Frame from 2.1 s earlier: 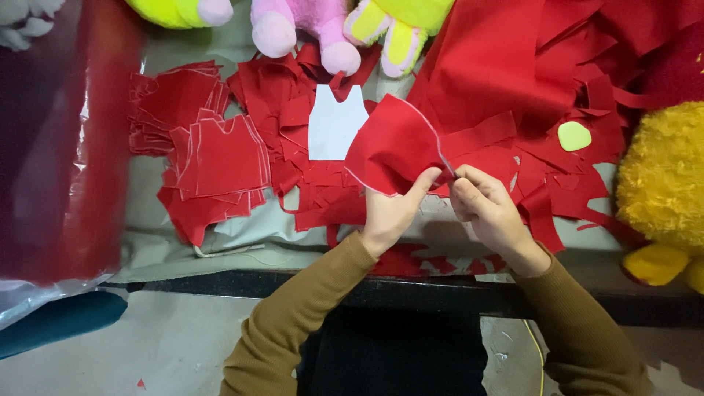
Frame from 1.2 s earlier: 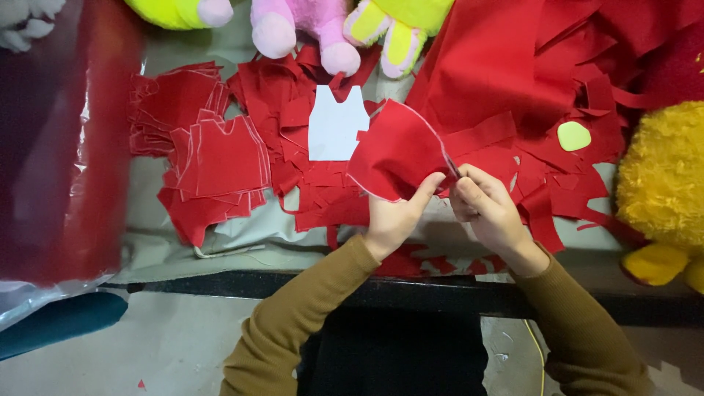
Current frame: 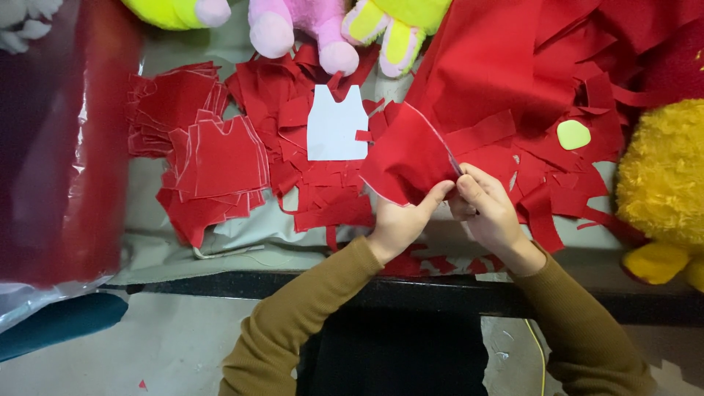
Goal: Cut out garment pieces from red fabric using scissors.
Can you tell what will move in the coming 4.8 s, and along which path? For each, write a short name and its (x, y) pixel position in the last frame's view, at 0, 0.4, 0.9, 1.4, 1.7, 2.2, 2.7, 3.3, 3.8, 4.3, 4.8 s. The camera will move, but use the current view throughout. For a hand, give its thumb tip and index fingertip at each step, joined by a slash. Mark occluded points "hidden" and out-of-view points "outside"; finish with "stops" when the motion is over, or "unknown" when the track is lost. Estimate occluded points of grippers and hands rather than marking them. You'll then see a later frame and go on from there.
red fabric garment piece with chalk outline: (408, 154) (408, 157) (405, 157) (401, 157) (399, 156) (401, 158) (401, 160) (402, 159) (414, 153) (429, 165) (423, 169)
small black thread snips scissors: (456, 168) (457, 168) (460, 172) (458, 172) (453, 171) (454, 172) (454, 170) (456, 168) (464, 164) (486, 161) (470, 167)
left hand: (447, 180)/(421, 156) (446, 185)/(413, 160) (443, 183)/(409, 155) (443, 184)/(407, 158) (442, 179)/(405, 155) (440, 184)/(409, 158) (442, 187)/(414, 161) (446, 188)/(419, 161) (405, 157)/(398, 138) (417, 165)/(412, 145) (405, 150)/(408, 145)
right hand: (460, 178)/(447, 189) (460, 178)/(449, 189) (464, 180)/(445, 177) (464, 180)/(444, 188) (461, 180)/(448, 197) (461, 178)/(445, 194) (460, 180)/(442, 193) (462, 178)/(452, 195) (468, 175)/(458, 190) (457, 182)/(464, 172) (453, 193)/(453, 182)

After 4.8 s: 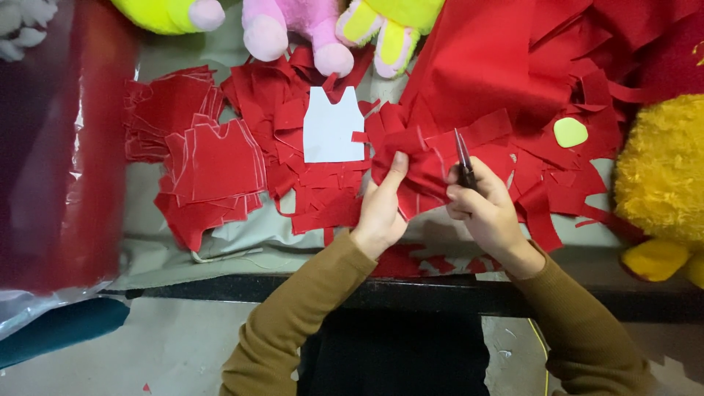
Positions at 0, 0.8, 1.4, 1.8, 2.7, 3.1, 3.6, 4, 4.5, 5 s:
red fabric garment piece with chalk outline: (418, 167) (408, 172) (405, 170) stops
small black thread snips scissors: (465, 164) (473, 154) (442, 170) stops
left hand: (400, 149)/(403, 143) (425, 166)/(413, 146) stops
right hand: (448, 191)/(448, 180) (467, 172)/(456, 172) (455, 175)/(441, 193) (453, 176)/(438, 194) (449, 176)/(438, 195) (448, 176)/(443, 197) (452, 174)/(446, 195) (450, 177)/(443, 194) (449, 176)/(443, 196) (452, 174)/(453, 194)

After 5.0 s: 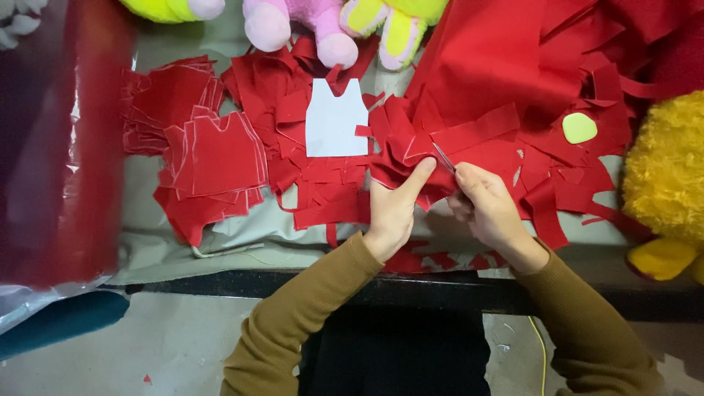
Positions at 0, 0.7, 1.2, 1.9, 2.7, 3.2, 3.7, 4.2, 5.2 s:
red fabric garment piece with chalk outline: (409, 164) (423, 148) (431, 141) (395, 121) (400, 134) (403, 137) (388, 125) (401, 131) (400, 131)
small black thread snips scissors: (449, 164) (488, 147) (517, 141) (445, 167) (481, 148) (469, 156) (449, 167) stops
left hand: (436, 158)/(409, 131) (404, 147)/(401, 137) (434, 165)/(432, 142) (421, 156)/(401, 125) (430, 169)/(411, 138) (437, 172)/(421, 140) (422, 161)/(402, 130) (435, 169)/(420, 138) (433, 172)/(420, 140)
right hand: (459, 170)/(459, 191) (470, 165)/(472, 164) (493, 152)/(493, 150) (453, 170)/(440, 187) (472, 163)/(458, 173) (468, 166)/(457, 176) (457, 173)/(444, 190) (456, 175)/(446, 193) (453, 176)/(450, 196)

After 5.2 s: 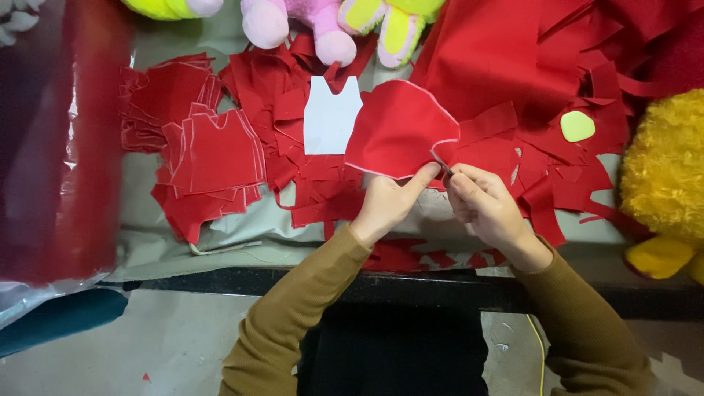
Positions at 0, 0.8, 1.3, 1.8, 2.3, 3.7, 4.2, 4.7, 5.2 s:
red fabric garment piece with chalk outline: (399, 130) (401, 134) (405, 134) (409, 140) (421, 143) (425, 153) (430, 149) (424, 168) (421, 177)
small black thread snips scissors: (444, 166) (446, 166) (447, 167) (449, 165) (450, 165) (455, 164) (465, 160) (446, 172) (446, 167)
left hand: (433, 171)/(419, 139) (436, 171)/(424, 143) (442, 172)/(428, 145) (447, 173)/(428, 146) (439, 160)/(417, 132) (445, 171)/(422, 139) (436, 167)/(407, 134) (409, 162)/(393, 87) (436, 162)/(434, 161)
right hand: (453, 175)/(449, 195) (453, 176)/(450, 195) (454, 176)/(454, 196) (456, 174)/(458, 195) (457, 175)/(465, 194) (462, 172)/(460, 189) (470, 172)/(466, 190) (455, 182)/(465, 207) (457, 179)/(447, 194)

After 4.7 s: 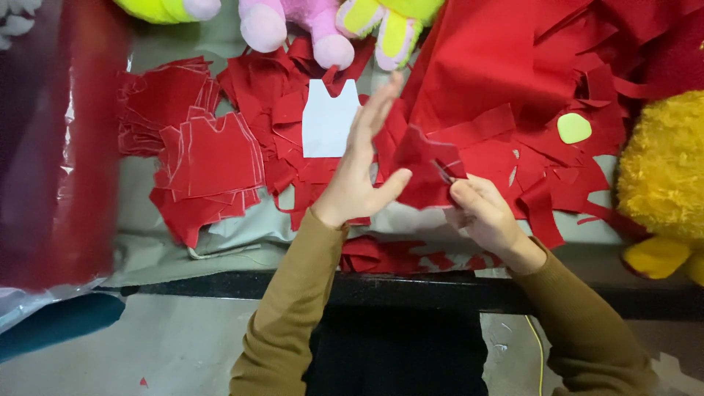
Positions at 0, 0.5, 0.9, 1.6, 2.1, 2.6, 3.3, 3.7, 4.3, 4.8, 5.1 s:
red fabric garment piece with chalk outline: (425, 171) (422, 180) (413, 193) (417, 191) (418, 193) (417, 192) (424, 192) (425, 193) (427, 193) (428, 182) (434, 193)
left hand: (410, 165)/(395, 91) (437, 165)/(435, 164) (429, 172)/(423, 171) (439, 170)/(436, 165) (436, 170)/(436, 167) (436, 172)/(431, 175) (442, 168)/(440, 170) (444, 170)/(441, 169) (444, 170)/(443, 169) (434, 160)/(430, 155) (442, 167)/(435, 175)
right hand: (455, 185)/(465, 210) (457, 182)/(447, 196) (447, 189)/(444, 205) (452, 183)/(447, 199) (451, 184)/(447, 200) (450, 185)/(445, 199) (457, 177)/(452, 197) (460, 174)/(457, 195) (459, 173)/(460, 193) (453, 177)/(452, 195) (452, 176)/(442, 192)

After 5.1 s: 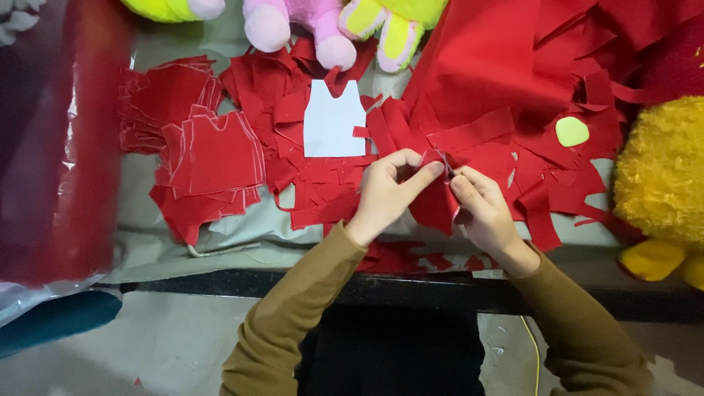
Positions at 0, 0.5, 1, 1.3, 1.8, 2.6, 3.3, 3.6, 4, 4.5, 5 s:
red fabric garment piece with chalk outline: (435, 192) (438, 194) (438, 194) (440, 193) (442, 196) (439, 178) (437, 184) (434, 180) (413, 193) (408, 199) (409, 199)
small black thread snips scissors: (448, 166) (449, 164) (448, 166) (448, 163) (449, 163) (475, 157) (482, 155) (479, 154) (470, 142) (438, 168) (439, 171)
left hand: (443, 166)/(435, 174) (448, 164)/(445, 161) (446, 166)/(445, 161) (444, 162)/(443, 158) (449, 163)/(446, 161) (411, 145)/(417, 141) (435, 164)/(440, 149) (425, 149)/(434, 138) (428, 157)/(429, 163) (433, 169)/(434, 171) (433, 168)/(435, 172)
right hand: (453, 176)/(442, 191) (455, 175)/(448, 194) (454, 172)/(450, 193) (457, 173)/(450, 192) (457, 173)/(447, 192) (478, 161)/(471, 172) (462, 164)/(469, 158) (464, 162)/(467, 157) (481, 157)/(460, 161) (451, 175)/(444, 194) (449, 176)/(442, 196)

